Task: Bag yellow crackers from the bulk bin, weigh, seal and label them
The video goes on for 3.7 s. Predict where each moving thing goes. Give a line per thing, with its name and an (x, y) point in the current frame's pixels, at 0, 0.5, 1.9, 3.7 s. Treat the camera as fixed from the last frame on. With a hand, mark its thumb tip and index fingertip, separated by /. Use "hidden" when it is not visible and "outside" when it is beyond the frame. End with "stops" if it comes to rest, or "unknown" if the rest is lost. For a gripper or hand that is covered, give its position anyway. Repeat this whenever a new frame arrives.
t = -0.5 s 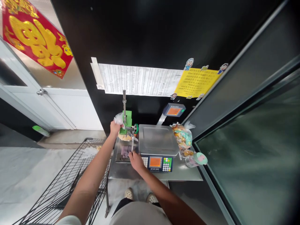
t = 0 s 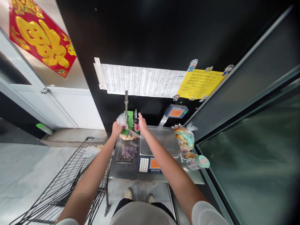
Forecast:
labeled clear bag of yellow snacks: (125, 133) (133, 131) (154, 173) (88, 168)
right hand: (139, 113)/(136, 121) (139, 135)/(138, 132) (162, 161)/(157, 158) outside/(154, 224)

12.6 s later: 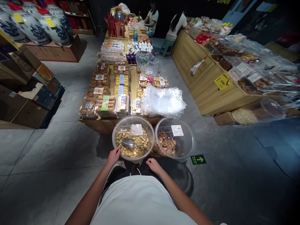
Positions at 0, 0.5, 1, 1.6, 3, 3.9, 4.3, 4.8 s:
clear plastic bag for crackers: hidden hidden hidden hidden (173, 100) (161, 139) (151, 159) (129, 162)
left hand: (121, 150)/(121, 153) (121, 149)/(120, 153) (125, 153)/(124, 155) (123, 141)/(129, 156) (144, 150)/(142, 157) (150, 143)/(149, 140) (141, 165)/(141, 155) (116, 155)/(115, 157)
right hand: (146, 161)/(148, 165) (147, 167)/(147, 171) (145, 159)/(145, 163) (159, 137)/(156, 153) (195, 99)/(194, 100) (182, 144)/(180, 145) (147, 149)/(150, 154) (139, 151)/(142, 157)

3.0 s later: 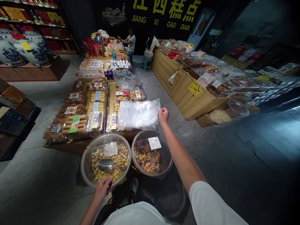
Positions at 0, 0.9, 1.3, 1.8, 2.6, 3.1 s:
clear plastic bag for crackers: (143, 114) (128, 161) (104, 194) (77, 204) (40, 198) (57, 194)
left hand: (113, 176)/(112, 185) (115, 167)/(116, 163) (86, 208)/(95, 189) (59, 197)/(61, 199) (10, 203)/(13, 202) (40, 193)/(42, 195)
right hand: (162, 111)/(161, 112) (147, 163)/(147, 165) (98, 182)/(104, 186) (91, 186)/(97, 191) (67, 187)/(75, 189) (110, 186)/(110, 190)

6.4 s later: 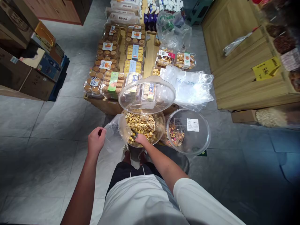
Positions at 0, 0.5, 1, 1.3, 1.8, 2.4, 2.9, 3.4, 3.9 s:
clear plastic bag for crackers: (116, 136) (115, 133) (116, 132) (120, 130) (127, 132) (127, 134) (125, 133) (123, 133) (119, 140)
metal scoop: (134, 134) (136, 132) (139, 129) (150, 123) (139, 130) (138, 132) (153, 128) (148, 124) (150, 124)
left hand: (105, 130)/(106, 132) (104, 128)/(105, 130) (107, 129)/(108, 130) (113, 127)/(113, 129) (124, 127)/(124, 130) (123, 130)/(124, 132) (116, 131)/(117, 132) (113, 135)/(114, 136) (104, 137)/(105, 137)

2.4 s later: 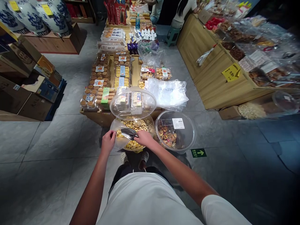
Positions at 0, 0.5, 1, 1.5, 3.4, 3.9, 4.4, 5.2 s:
clear plastic bag for crackers: (120, 136) (117, 135) (116, 136) (112, 141) (111, 142) stops
metal scoop: (128, 133) (142, 128) (138, 126) (137, 123) (133, 142) (128, 141) (130, 137) (126, 142)
left hand: (115, 132)/(117, 135) (109, 133)/(110, 135) (106, 137)/(108, 138) (99, 139)/(100, 140) (98, 139)/(99, 140) (94, 141)/(95, 141) (96, 140)/(97, 141) (102, 139)/(102, 140)
right hand: (136, 138)/(139, 139) (144, 134)/(149, 139) (130, 131)/(133, 132) (129, 138)/(134, 136) (134, 146)/(133, 144) (130, 144)/(131, 144) (135, 138)/(136, 140) (138, 146)/(140, 149)

